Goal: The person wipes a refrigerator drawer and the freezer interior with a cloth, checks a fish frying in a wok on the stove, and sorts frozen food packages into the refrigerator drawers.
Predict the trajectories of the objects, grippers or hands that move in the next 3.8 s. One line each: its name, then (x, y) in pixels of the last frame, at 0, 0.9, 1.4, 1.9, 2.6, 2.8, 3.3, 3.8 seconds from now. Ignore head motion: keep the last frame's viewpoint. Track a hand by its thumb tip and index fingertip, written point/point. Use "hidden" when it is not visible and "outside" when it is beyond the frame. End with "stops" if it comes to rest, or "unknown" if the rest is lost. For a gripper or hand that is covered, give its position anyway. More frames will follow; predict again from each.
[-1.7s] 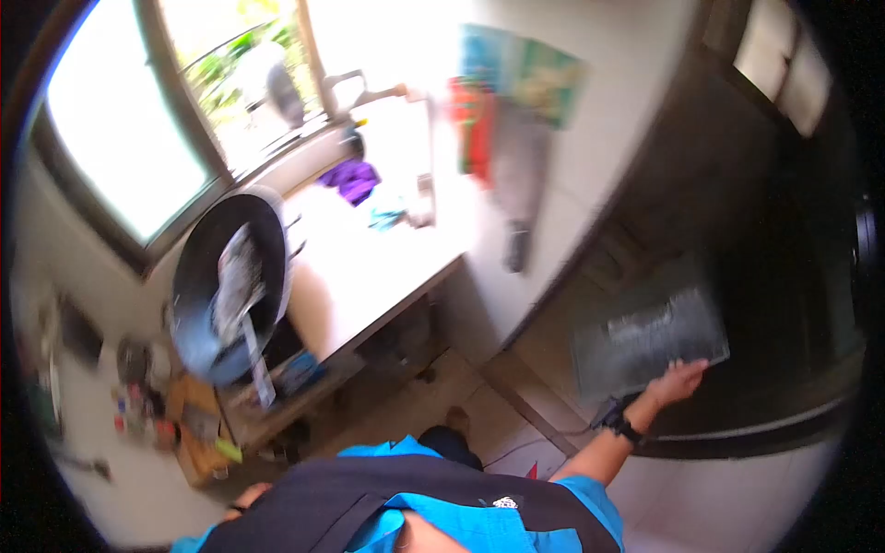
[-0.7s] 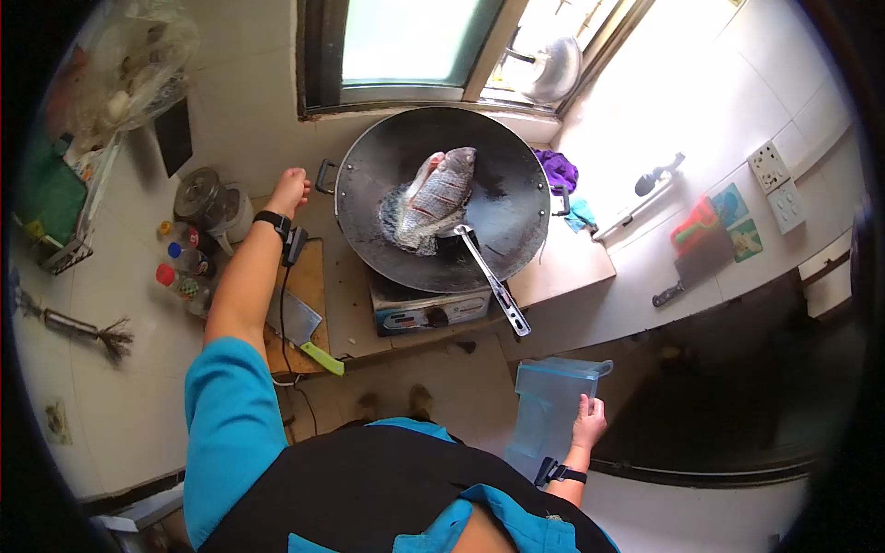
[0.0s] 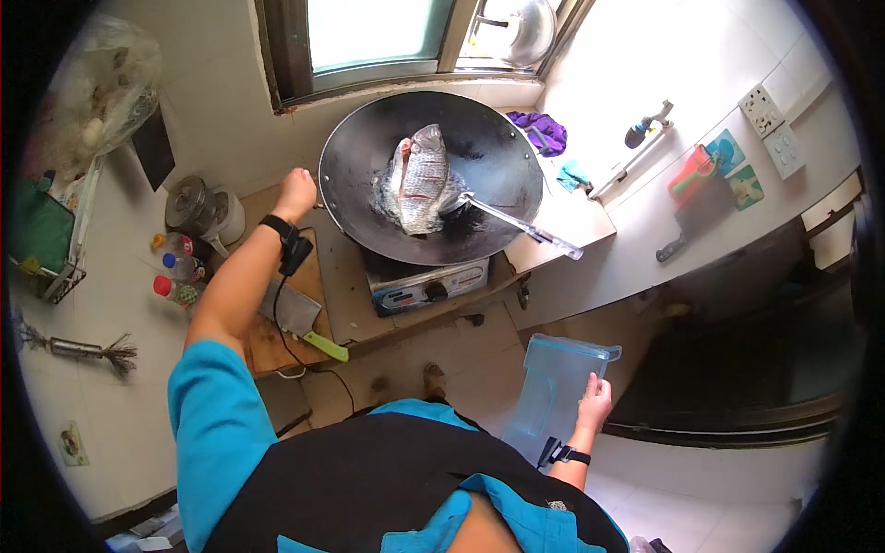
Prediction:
clear plastic freezer drawer: (556, 397) (542, 374) (540, 379) (535, 387) (493, 361) (470, 357) hidden hidden
left hand: (307, 170)/(307, 176) (389, 268)/(404, 273) (391, 290)/(408, 295) (350, 346)/(365, 345) (289, 455)/(302, 460) (279, 491)/(288, 493) outside outside
right hand: (593, 375)/(593, 385) (575, 354)/(575, 364) (573, 361)/(573, 371) (566, 363)/(570, 373) (506, 365)/(519, 366) (467, 384)/(476, 379) (323, 476)/(325, 465) (269, 511)/(269, 499)

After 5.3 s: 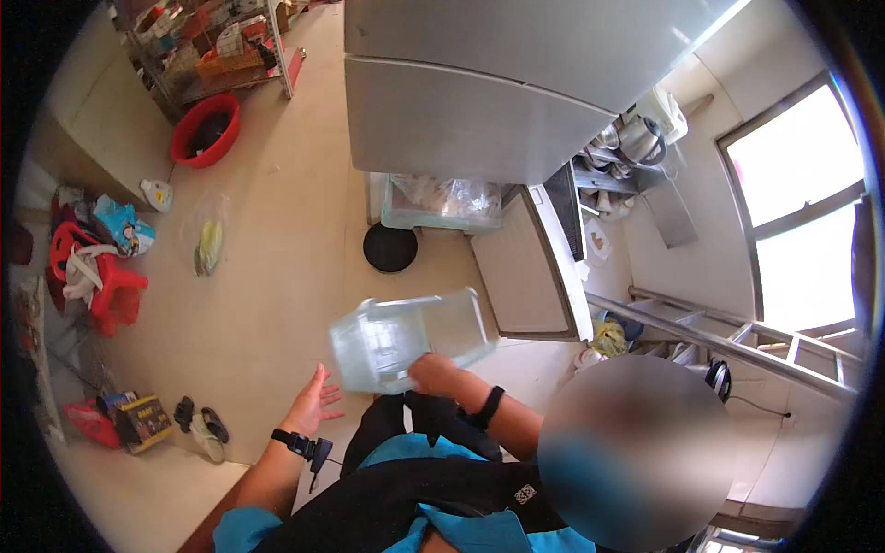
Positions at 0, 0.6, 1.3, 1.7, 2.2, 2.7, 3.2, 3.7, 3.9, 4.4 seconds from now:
clear plastic freezer drawer: (412, 340) (327, 300) (311, 268) (312, 268) (306, 270) (307, 267) (317, 267) (340, 273) (348, 271) (357, 261)
blue-tinted freezer drawer with bagged food: (441, 202) (441, 202) (423, 210) (427, 198) (430, 167) (432, 169) (438, 165) stops
left hand: (318, 368)/(329, 374) (298, 357)/(298, 349) (284, 309)/(285, 304) (288, 309)/(285, 305) (284, 316)/(284, 319) (290, 314)/(286, 317) (297, 310)/(296, 309) (312, 302)/(306, 299) (317, 295)/(311, 290) (318, 286)/(314, 276)
right hand: (417, 388)/(423, 381) (392, 282)/(396, 249) (439, 224)/(456, 197) (446, 205)/(463, 183) (461, 163)/(462, 163) (437, 182)/(447, 176) (423, 181)/(428, 171) (431, 213)/(436, 203) (431, 213)/(440, 201) (423, 214)/(436, 198)

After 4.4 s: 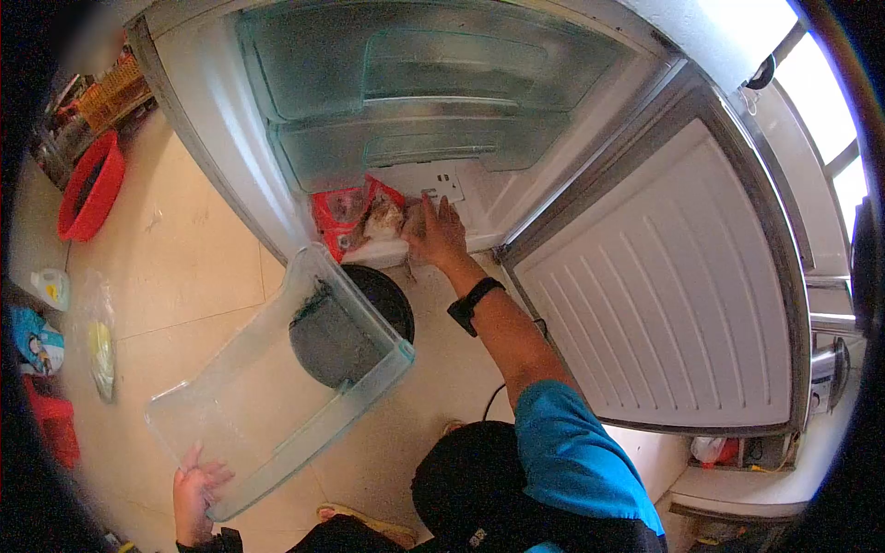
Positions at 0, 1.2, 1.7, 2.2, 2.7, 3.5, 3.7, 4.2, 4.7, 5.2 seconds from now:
clear plastic freezer drawer: (281, 387) (290, 381) (272, 405) (260, 414) (237, 412) (261, 425) (257, 424) (252, 428) (249, 422) (262, 425)
pinkish-brown cloth: (416, 229) (459, 208) (413, 231) (228, 391) (292, 336) (261, 423) (340, 372) (227, 366) (237, 360) (342, 332)
left hand: (205, 477)/(197, 444) (198, 464)/(185, 430) (196, 466)/(169, 420) (204, 462)/(168, 404) (185, 458)/(150, 404) (194, 465)/(157, 416) (198, 469)/(163, 418) (184, 465)/(151, 410) (176, 461)/(144, 405) (191, 464)/(156, 411)
right hand: (406, 238)/(428, 194) (506, 177)/(484, 173) (545, 95)/(468, 93) (244, 434)/(224, 435) (303, 328)/(288, 320) (280, 418)/(264, 413) (356, 389)/(346, 383) (245, 367)/(229, 362) (262, 357)/(249, 352) (367, 354)/(364, 342)

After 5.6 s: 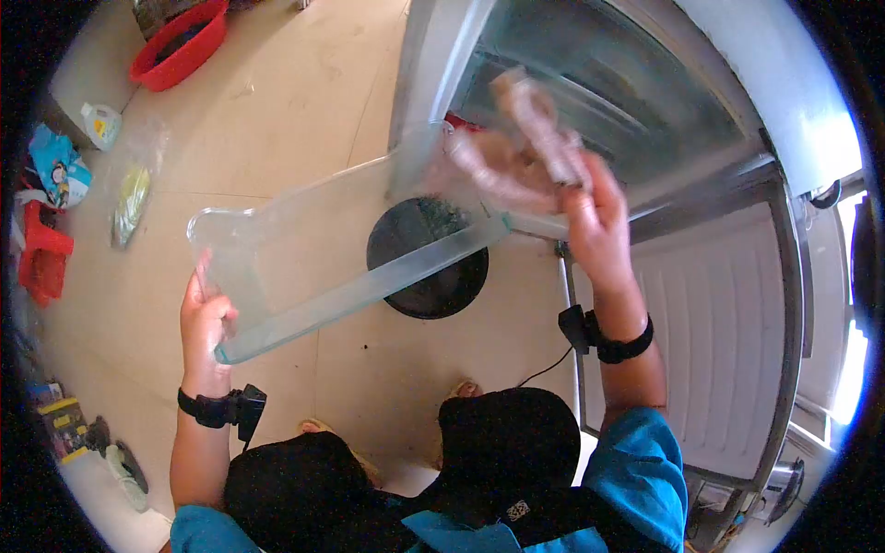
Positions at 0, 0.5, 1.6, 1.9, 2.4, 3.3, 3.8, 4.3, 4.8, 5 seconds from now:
clear plastic freezer drawer: (343, 249) (279, 261) (263, 241) (243, 235) (282, 262) (311, 281) (330, 292) stops
pinkish-brown cloth: (523, 145) (448, 186) (361, 320) (409, 253) (414, 268) hidden hidden hidden hidden hidden
small bagged lump of frozen meat: (493, 175) (493, 175) (493, 175) (493, 175) (493, 175) (487, 178) (484, 180) (517, 241) (399, 289) (399, 289)
red frozen food packet: (460, 124) (460, 124) (460, 124) (460, 124) (460, 124) (460, 124) (460, 124) (460, 124) (460, 124) (463, 162)
left hand: (226, 307)/(211, 253) (193, 342)/(185, 314) (184, 346)/(192, 346) (168, 358)/(174, 358) (188, 357)/(176, 315) (207, 358)/(174, 287) (214, 348)/(183, 284) (211, 343)/(184, 280) stops
right hand: (564, 190)/(555, 154) (450, 194)/(461, 177) (349, 309)/(342, 307) (434, 240)/(426, 233) (429, 287)/(417, 275) (481, 195)/(503, 141) (486, 182)/(501, 145) (515, 253)/(521, 221) (484, 176)/(488, 152) (477, 177)/(470, 148)

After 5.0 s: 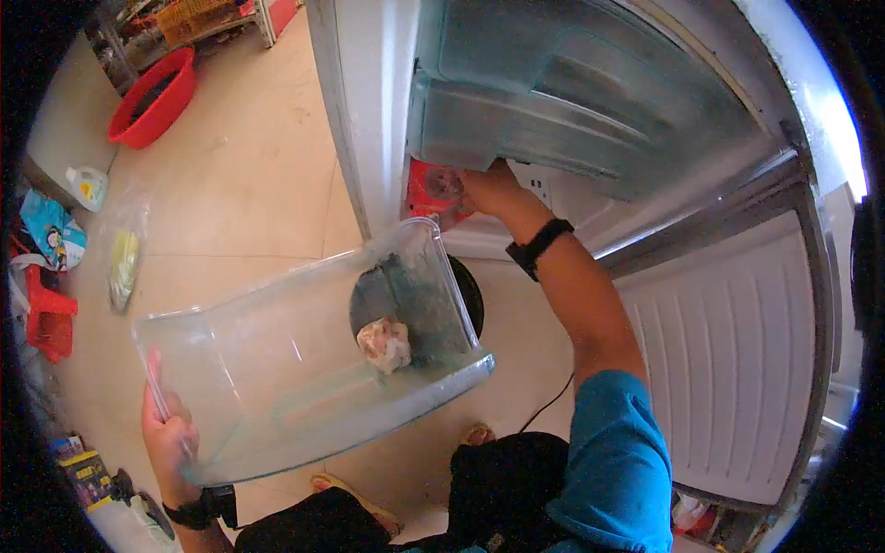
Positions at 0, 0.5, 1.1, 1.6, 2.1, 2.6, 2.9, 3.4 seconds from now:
clear plastic freezer drawer: (311, 357) (311, 358) (315, 359) (278, 350) (200, 360) (202, 369) (192, 373) (192, 373)
pinkish-brown cloth: hidden hidden hidden (398, 382) (398, 382) (340, 310) (369, 336) (343, 370)
red frozen food packet: (437, 191) (446, 194) (497, 210) (200, 325) stops
left hand: (183, 421)/(152, 354) (182, 423)/(153, 359) (183, 427)/(152, 357) (173, 428)/(147, 367) (167, 438)/(142, 416) (176, 448)/(162, 435) (131, 421)/(118, 402) (368, 319)/(384, 321)
right hand: (460, 203)/(448, 173) (455, 202)/(463, 195) (473, 311)/(476, 291) (432, 256)/(432, 216) (410, 345)/(386, 311) (400, 289)/(405, 287) (407, 313)/(406, 306) (407, 323)/(402, 318)

